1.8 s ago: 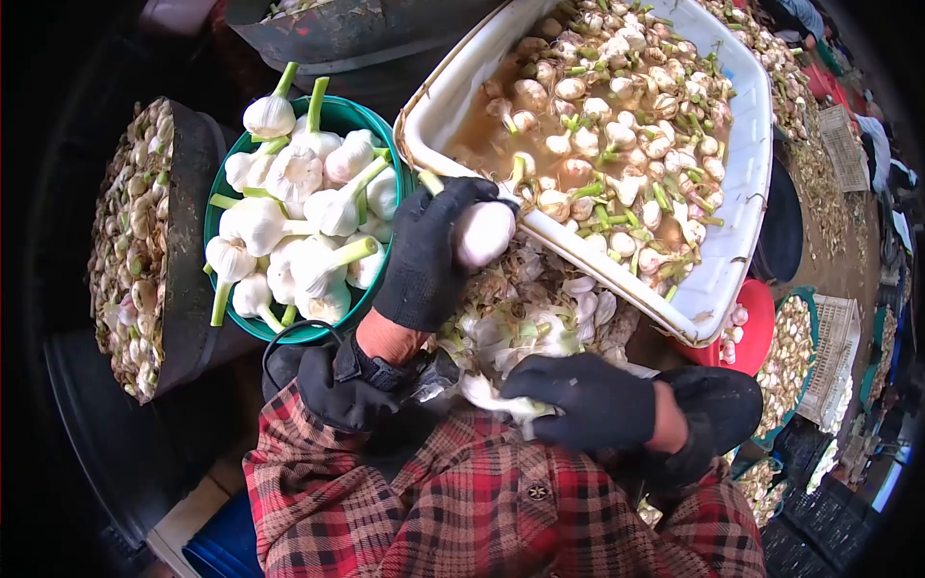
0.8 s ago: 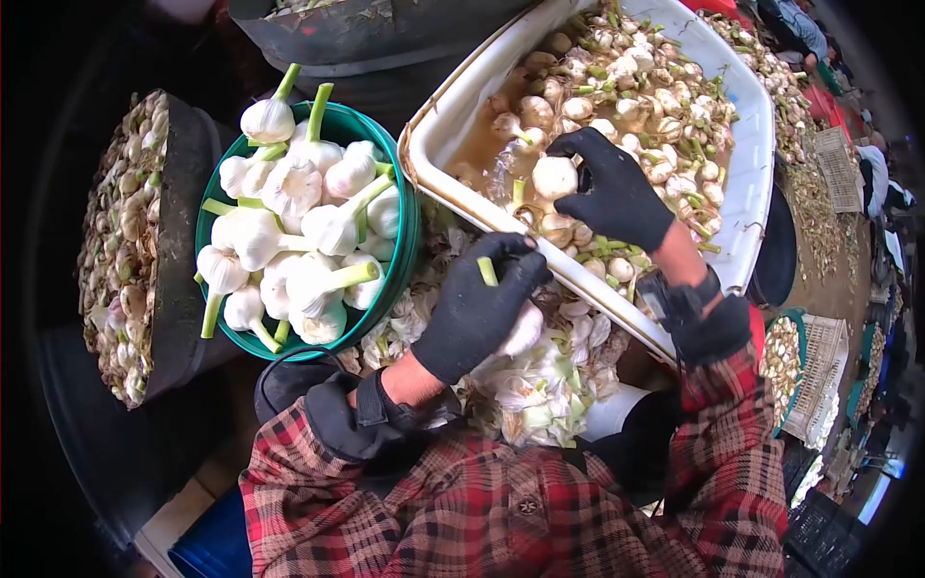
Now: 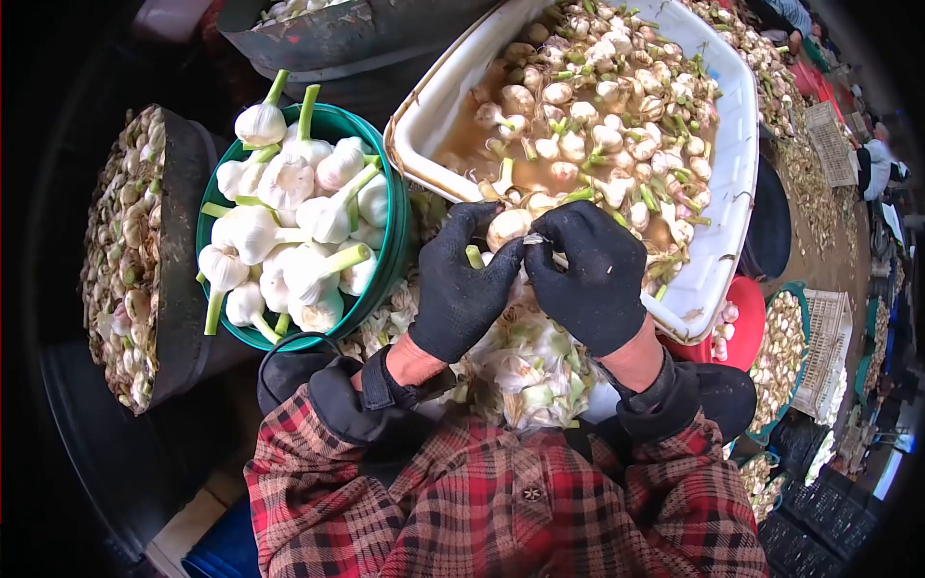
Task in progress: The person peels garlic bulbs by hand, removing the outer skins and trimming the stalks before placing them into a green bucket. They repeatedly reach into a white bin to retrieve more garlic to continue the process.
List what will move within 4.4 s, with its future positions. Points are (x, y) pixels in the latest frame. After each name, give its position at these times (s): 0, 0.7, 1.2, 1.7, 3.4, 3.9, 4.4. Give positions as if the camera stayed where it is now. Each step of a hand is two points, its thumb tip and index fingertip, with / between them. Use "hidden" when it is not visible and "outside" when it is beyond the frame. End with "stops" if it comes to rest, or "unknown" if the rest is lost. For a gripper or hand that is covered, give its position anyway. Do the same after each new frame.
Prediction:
purple-tinged garlic bulb: (484, 275) (498, 297) (504, 322) (514, 332) (513, 348) hidden hidden
cream garlic bulb: (510, 231) (536, 244) (538, 262) (547, 276) (543, 331) hidden hidden
left hand: (520, 242)/(499, 209) (529, 256)/(539, 219) (547, 278)/(547, 238) (557, 297)/(555, 235) (530, 349)/(556, 280) (579, 278)/(570, 142) (518, 217)/(541, 225)
right hand: (542, 240)/(549, 235) (609, 235)/(600, 209) (575, 265)/(571, 251) (574, 270)/(574, 259) (564, 336)/(562, 318) (602, 242)/(589, 206) (602, 204)/(591, 185)

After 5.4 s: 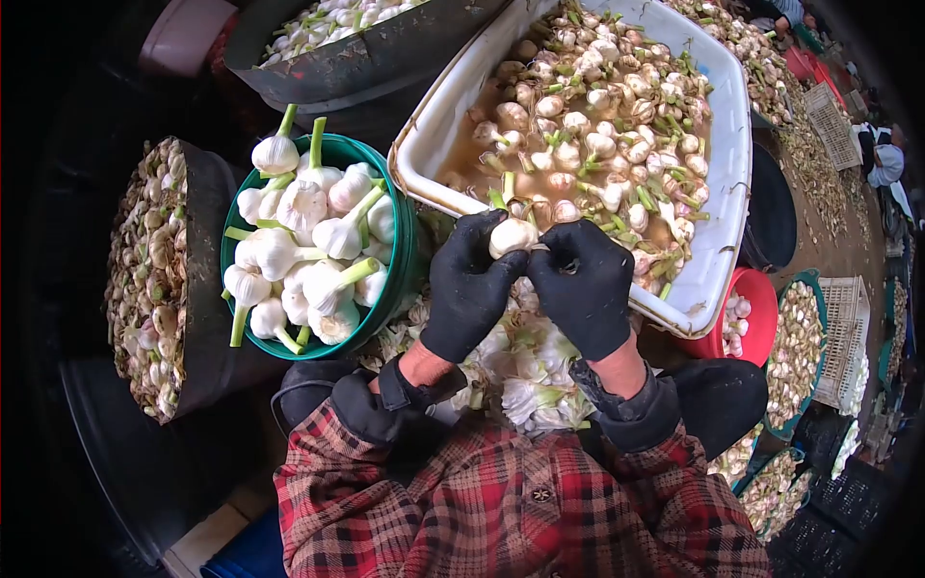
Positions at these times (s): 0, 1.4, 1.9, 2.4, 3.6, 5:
white garlic bulb with green stalk: (513, 240) (540, 282) (509, 286) (508, 319) (484, 281) (508, 307)
pinkish garlic bulb: (565, 211) (565, 211) (565, 211) hidden (511, 244) (529, 259)
left hand: (522, 252)/(508, 216) (551, 305)/(545, 252) (494, 276)/(528, 263) (531, 284)/(545, 271) (520, 257)/(495, 236) (522, 266)/(516, 244)
right hand: (546, 250)/(549, 245) (563, 279)/(570, 273) (611, 290)/(613, 284) (569, 229)/(559, 200) (538, 264)/(542, 255) (590, 255)/(595, 254)

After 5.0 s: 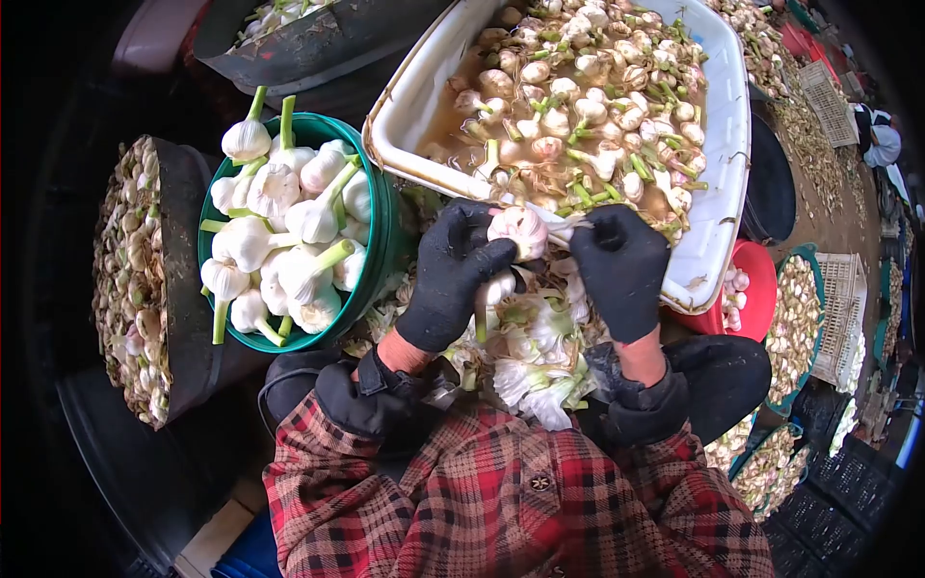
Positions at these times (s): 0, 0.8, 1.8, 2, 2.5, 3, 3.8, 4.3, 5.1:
white garlic bulb with green stalk: (496, 286) (505, 306) (505, 314) (502, 319) (503, 322) (505, 312) (504, 282) (500, 305) hidden
pinkish garlic bulb: (517, 233) (524, 244) (537, 257) (538, 264) (536, 273) (538, 262) (537, 265) (535, 273) (536, 277)
left hand: (509, 241)/(502, 216) (535, 251)/(551, 241) (540, 250)/(555, 268) (543, 263)/(554, 274) (542, 289)/(555, 279) (552, 273)/(545, 251) (549, 294)/(541, 236) (541, 305)/(550, 251) (532, 297)/(541, 253)
right hand: (584, 227)/(589, 225) (564, 261)/(561, 245) (560, 271)/(561, 259) (564, 276)/(566, 264) (561, 271)/(563, 254) (570, 266)/(571, 263) (562, 283)/(569, 270) (593, 260)/(593, 263) (569, 282)/(565, 267)

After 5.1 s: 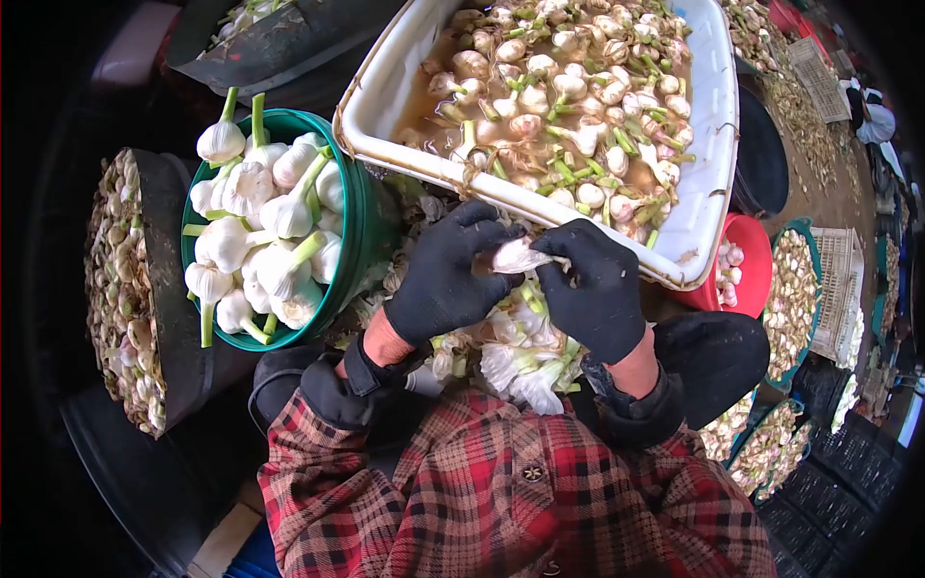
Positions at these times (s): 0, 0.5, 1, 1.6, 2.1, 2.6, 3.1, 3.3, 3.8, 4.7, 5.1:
pinkish garlic bulb: (513, 257) (528, 272) hidden hidden hidden hidden hidden hidden hidden hidden hidden
small white garlic bulb: hidden hidden hidden hidden hidden (514, 182) (460, 192) (467, 199) (491, 221) (501, 249) (509, 246)
left hand: (511, 278)/(518, 233) (525, 302)/(548, 236) (266, 108)/(248, 23) (511, 286)/(504, 284) (522, 265)/(510, 262) (455, 207)/(468, 184) (467, 210)/(446, 168) (468, 221)/(448, 179) (480, 235)/(481, 194) (519, 269)/(515, 217) (525, 284)/(519, 215)
right hand: (548, 261)/(543, 246) (556, 330)/(530, 308) (535, 387)/(501, 375) (529, 93)/(509, 70) (530, 103)/(533, 93) (561, 171)/(552, 138) (500, 201)/(497, 182) (503, 208)/(503, 202) (548, 210)/(548, 204) (534, 244)/(534, 237) (530, 235)/(537, 228)

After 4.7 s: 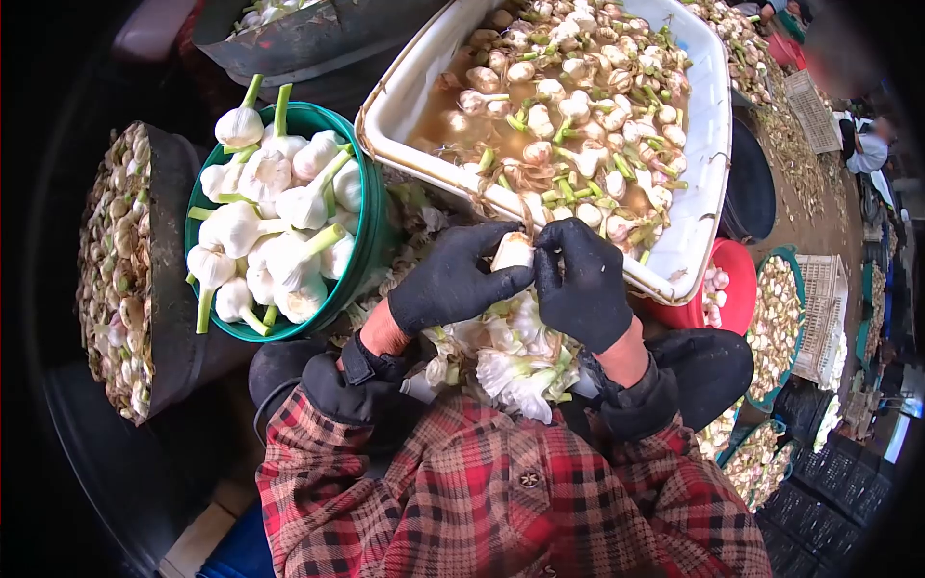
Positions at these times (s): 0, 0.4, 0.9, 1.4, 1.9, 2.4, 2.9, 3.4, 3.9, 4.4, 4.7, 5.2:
small white garlic bulb: (513, 254) (521, 252) (511, 260) (474, 266) (476, 265) (485, 247) (482, 253) (478, 258) (474, 264) (471, 280) (478, 293) (479, 301)
large garlic bulb with thick stalk: hidden hidden hidden hidden hidden (551, 137) (484, 196) (485, 201) (492, 206) (502, 223) (506, 237) (510, 245)
left hand: (530, 273)/(526, 227) (535, 287)/(532, 224) (512, 266)/(520, 214) (486, 240)/(503, 224) (505, 262)/(520, 256) (514, 241)/(496, 189) (489, 211)/(469, 180) (494, 218)/(472, 192) (484, 218)/(474, 183) (499, 241)/(504, 189) (514, 259)/(523, 210) (521, 261)/(531, 232)
right hand: (544, 251)/(546, 245) (540, 244)/(546, 238) (571, 232)/(580, 230) (566, 306)/(549, 267) (534, 135)/(529, 105) (566, 143)/(568, 141) (519, 204)/(531, 185) (531, 206)/(531, 196) (566, 196)/(569, 198) (547, 233)/(550, 205) (546, 246)/(550, 225) (553, 239)/(554, 232)

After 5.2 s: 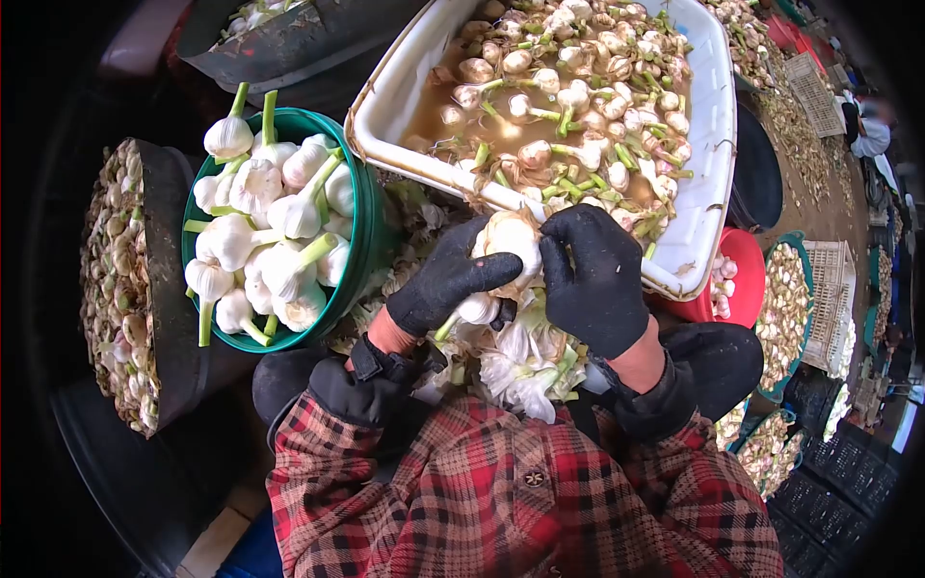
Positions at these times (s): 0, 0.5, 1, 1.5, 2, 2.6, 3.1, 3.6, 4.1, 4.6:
large garlic bulb with thick stalk: (507, 249) (517, 265) (529, 265) (534, 257) (510, 247) (516, 259) (517, 260) (524, 271) (532, 285) (541, 284)
large papery garlic skin: hidden hidden hidden hidden (596, 243) (657, 314) hidden hidden hidden hidden
left hand: (519, 265)/(529, 233) (531, 303)/(535, 235) (533, 294)/(528, 231) (532, 296)/(529, 209) (482, 265)/(516, 230) (520, 291)/(515, 233) (521, 287)/(512, 225) (528, 302)/(526, 228) (527, 319)/(539, 228) (533, 324)/(537, 240)
right hand: (552, 240)/(553, 233) (551, 256)/(556, 236) (569, 236)/(579, 237) (564, 252)/(569, 243) (620, 238)/(604, 232) (667, 302)/(650, 271) (562, 271)/(567, 256) (573, 263)/(579, 261) (572, 253)/(579, 239) (563, 273)/(566, 263)

